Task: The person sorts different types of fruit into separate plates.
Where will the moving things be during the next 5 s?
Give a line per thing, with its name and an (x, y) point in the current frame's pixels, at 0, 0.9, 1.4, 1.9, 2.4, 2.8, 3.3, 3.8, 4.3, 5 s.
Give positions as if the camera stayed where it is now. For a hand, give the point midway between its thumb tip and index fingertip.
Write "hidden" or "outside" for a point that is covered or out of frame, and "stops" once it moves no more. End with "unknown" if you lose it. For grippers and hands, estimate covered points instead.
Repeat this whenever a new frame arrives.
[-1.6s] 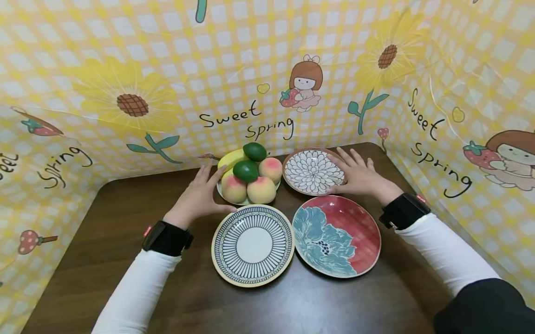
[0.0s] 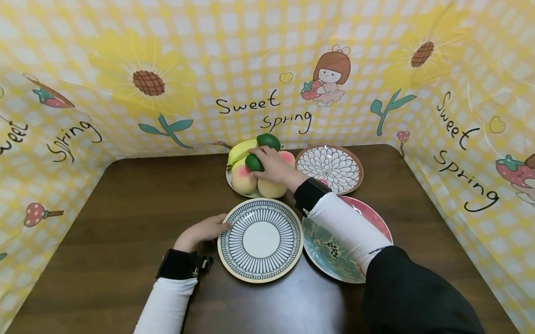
green lime: (255, 162) (263, 175) (257, 235) (257, 250) (257, 251) stops
right hand: (241, 162) (249, 175) (245, 235) (245, 253) (244, 256) (242, 252) (234, 169) (251, 127) (253, 136) (253, 132)

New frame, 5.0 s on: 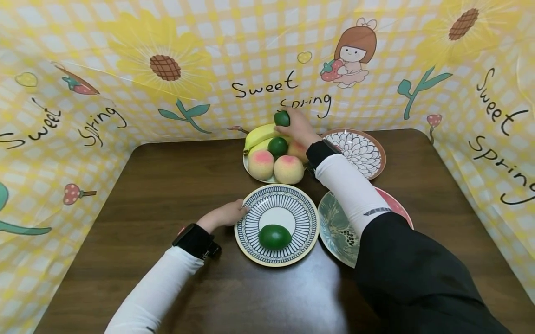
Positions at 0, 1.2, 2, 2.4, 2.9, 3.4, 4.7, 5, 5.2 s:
green lime: (283, 119) (280, 162) (299, 221) (298, 228) stops
right hand: (270, 117) (263, 163) (285, 223) (285, 232) (283, 233) (280, 233) (266, 140) stops

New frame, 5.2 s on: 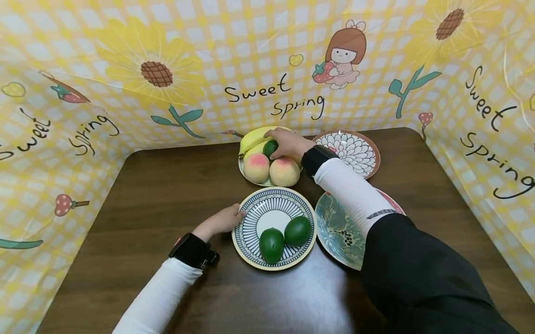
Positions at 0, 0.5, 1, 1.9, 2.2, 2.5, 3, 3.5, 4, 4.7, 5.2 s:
green lime: (272, 148) (270, 149) (269, 149) (259, 146) (258, 170) (265, 191) (270, 210) (269, 213) (273, 213) (273, 211) (272, 199)
right hand: (260, 147) (257, 151) (258, 151) (246, 147) (245, 172) (252, 194) (258, 213) (256, 216) (261, 217) (259, 215) (270, 201)

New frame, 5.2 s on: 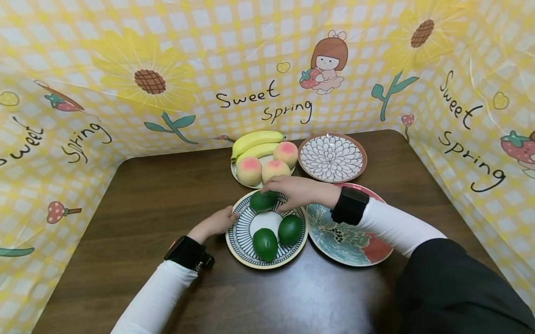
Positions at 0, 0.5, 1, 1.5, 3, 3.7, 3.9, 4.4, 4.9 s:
left hand: (230, 215) (230, 213) (231, 213) (231, 213) (234, 167) (252, 167) (253, 169) (252, 169) (248, 164)
right hand: (262, 201) (310, 185) (356, 192) (375, 203) (374, 215) stops

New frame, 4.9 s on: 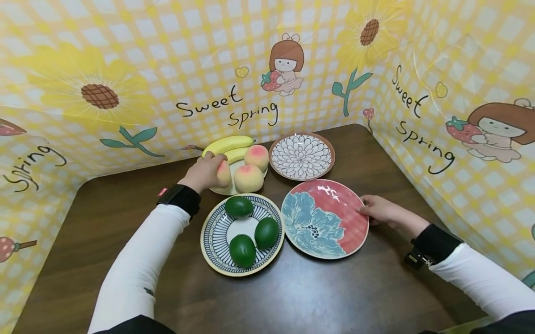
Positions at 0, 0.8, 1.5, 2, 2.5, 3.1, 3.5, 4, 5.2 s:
pink and yellow peach: (218, 173) (272, 163) (303, 191) (303, 199) (305, 200) stops
left hand: (219, 171) (274, 161) (303, 193) (303, 203) (305, 205) (307, 206) (311, 195) (261, 144) (253, 175)

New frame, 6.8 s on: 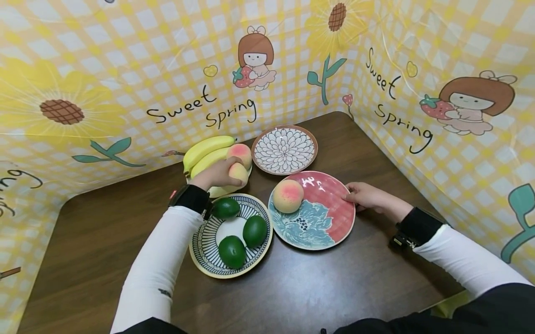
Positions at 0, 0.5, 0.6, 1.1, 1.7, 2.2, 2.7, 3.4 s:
pink and yellow peach: (234, 173) (270, 175) (288, 188) (322, 232) (314, 229) (313, 228) stops
left hand: (235, 173) (270, 177) (288, 189) (322, 234) (314, 230) (314, 232) (283, 147) (233, 146)

